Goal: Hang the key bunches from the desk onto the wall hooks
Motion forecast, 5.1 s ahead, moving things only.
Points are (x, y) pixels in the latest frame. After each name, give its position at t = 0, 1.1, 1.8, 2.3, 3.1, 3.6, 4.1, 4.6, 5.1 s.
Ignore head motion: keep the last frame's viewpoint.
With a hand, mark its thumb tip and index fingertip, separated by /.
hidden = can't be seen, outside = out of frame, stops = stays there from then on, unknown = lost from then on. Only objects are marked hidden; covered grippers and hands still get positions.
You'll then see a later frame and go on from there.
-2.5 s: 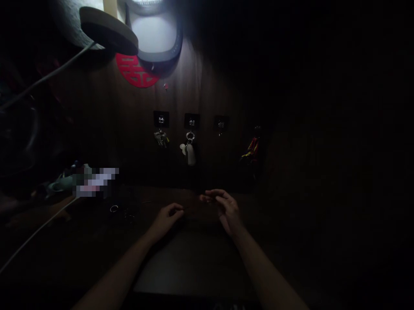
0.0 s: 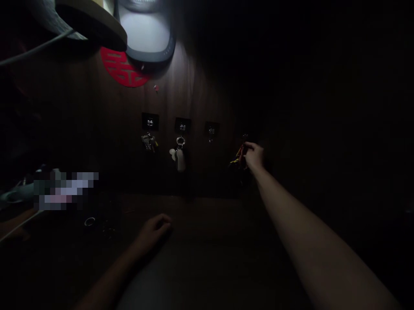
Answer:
small key with dark blue fob: hidden hidden hidden hidden (183, 213) (183, 213) (179, 211) (169, 218) (164, 213)
large key ring with blue fob and black key: (90, 223) (90, 223) hidden hidden (155, 235) (155, 238) hidden hidden hidden
left hand: (170, 224)/(172, 225) (164, 235)/(169, 232) (122, 210)/(112, 199) (166, 221)/(164, 209) (152, 221)/(157, 216) (153, 219)/(158, 215) (160, 219)/(166, 214) (168, 217)/(170, 217) (162, 210)/(163, 210)
right hand: (245, 148)/(240, 142) (210, 219)/(202, 216) (203, 220)/(196, 220) (202, 220)/(194, 220) (192, 226)/(193, 228) (198, 218)/(193, 214) (184, 216)/(182, 215) (171, 217)/(172, 216) (165, 213)/(168, 213)

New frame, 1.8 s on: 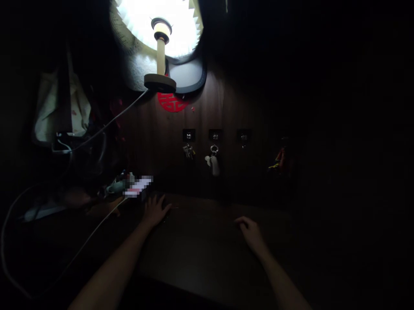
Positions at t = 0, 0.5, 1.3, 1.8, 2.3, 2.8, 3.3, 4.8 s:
small key with dark blue fob: hidden hidden (220, 214) (220, 214) (216, 212) (208, 215) (204, 209) (243, 153)
left hand: (171, 205)/(163, 196) (206, 219)/(202, 209) (194, 217)/(198, 214) (194, 215)/(198, 213) (200, 216)/(205, 213) (207, 215)/(209, 215) (202, 207)/(203, 208) (196, 203)/(198, 205)
right hand: (241, 224)/(233, 224) (240, 224)/(231, 223) (230, 228)/(231, 230) (235, 221)/(230, 217) (222, 218)/(220, 218) (209, 214)/(211, 214) (205, 209)/(207, 211) (245, 147)/(247, 148)

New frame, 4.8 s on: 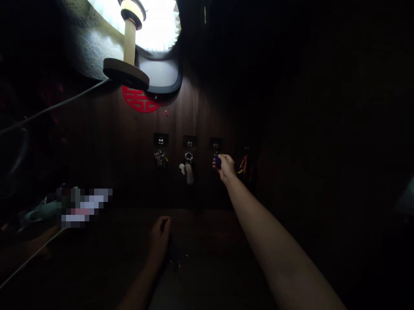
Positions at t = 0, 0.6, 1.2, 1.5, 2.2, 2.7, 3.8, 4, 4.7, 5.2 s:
key bunch with red tag: hidden hidden hidden (204, 239) (195, 239) (196, 246) (207, 226) (217, 192) (218, 170) (214, 174)
left hand: (170, 219)/(172, 220) (171, 221)/(173, 222) (175, 225)/(176, 226) (177, 227)/(179, 228) (193, 241)/(194, 237) (189, 234)/(189, 235) (179, 226)/(181, 226) (180, 227)/(182, 229) stops
right hand: (219, 155)/(220, 156) (217, 182)/(218, 181) (213, 228)/(208, 228) (208, 239)/(205, 237) (195, 233)/(196, 238) (193, 228)/(192, 237) (210, 210)/(210, 213) (218, 181)/(218, 184) (219, 160)/(218, 162) (218, 177)/(215, 176)

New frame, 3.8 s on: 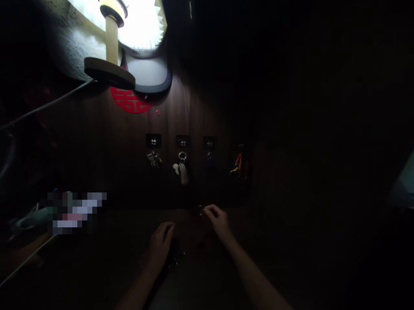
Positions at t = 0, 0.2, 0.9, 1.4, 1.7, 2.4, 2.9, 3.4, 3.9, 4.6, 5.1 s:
key bunch with red tag: (202, 226) (211, 190) (210, 167) (205, 176) stops
key bunch with blue fob: hidden hidden hidden hidden hidden (169, 261) (183, 240) (182, 239) (183, 242) (180, 240) (184, 230)
left hand: (173, 227)/(176, 227) (174, 227)/(177, 230) (175, 227)/(177, 231) (175, 227)/(177, 230) (173, 227)/(175, 228) (144, 218)/(147, 218) (161, 222)/(164, 221) (177, 241)/(179, 234) (170, 232)/(172, 230) (177, 231)/(177, 227) (176, 227)/(182, 224)
right hand: (204, 209)/(204, 212) (212, 179)/(211, 182) (213, 158)/(212, 160) (212, 176)/(209, 175) (205, 198)/(203, 198) (171, 258)/(164, 249) (193, 233)/(187, 232) (187, 238)/(182, 234) (193, 244)/(191, 232) (181, 234)/(178, 232) (184, 223)/(185, 221)

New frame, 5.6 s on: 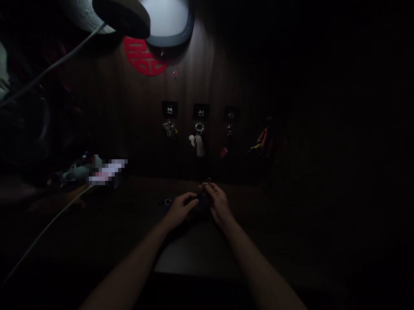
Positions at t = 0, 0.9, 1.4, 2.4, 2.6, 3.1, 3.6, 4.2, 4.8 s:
key bunch with blue fob: (204, 196) (232, 149) (231, 139) (225, 144) stops
key bunch with pink tag: (193, 216) (193, 216) (193, 216) (193, 216) (193, 216) (193, 216) (193, 216) (200, 211) (203, 209)
large key ring with blue fob and black key: (167, 202) (167, 202) (167, 202) (167, 202) (167, 202) (169, 205) (172, 200) (174, 197) (179, 199)
left hand: (198, 201)/(200, 199) (192, 196)/(195, 198) (188, 192)/(191, 195) (164, 182)/(167, 182) (159, 183)/(161, 181) (168, 199)/(169, 199) (169, 190)/(172, 189) (169, 188)/(168, 186) (174, 197)/(175, 193)
right hand: (206, 185)/(205, 185) (229, 139)/(233, 142) (228, 131)/(232, 132) (221, 180)/(223, 177) (216, 187)/(217, 185) (212, 191)/(208, 190) (210, 192)/(205, 191) (210, 206)/(209, 206) (209, 193)/(211, 196)

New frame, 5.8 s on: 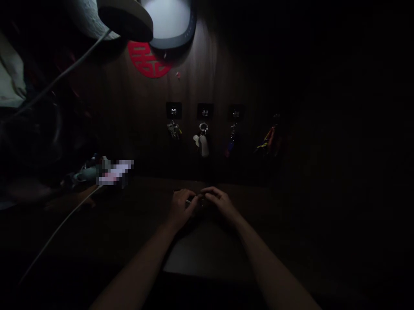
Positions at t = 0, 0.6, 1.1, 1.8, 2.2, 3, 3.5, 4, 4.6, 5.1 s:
key bunch with pink tag: (201, 202) (196, 209) (228, 178) (239, 144) (235, 148) stops
large key ring with blue fob and black key: (188, 202) (182, 198) (182, 198) (181, 198) (180, 197) (186, 203) (187, 208) (194, 202) (194, 197) (198, 206)
left hand: (196, 197)/(197, 199) (189, 191)/(194, 188) (182, 199)/(184, 194) (184, 195)/(185, 198) (181, 196)/(184, 196) (180, 196)/(186, 190) (178, 191)/(183, 189) (198, 209)/(198, 201) (190, 192)/(194, 197) (198, 200)/(198, 208)
right hand: (206, 194)/(202, 192) (201, 195)/(201, 196) (228, 166)/(230, 169) (237, 130)/(238, 132) (233, 148)/(236, 148) (210, 192)/(208, 190) (197, 208)/(194, 206) (203, 194)/(200, 196) (206, 193)/(202, 192) (200, 197)/(198, 199)

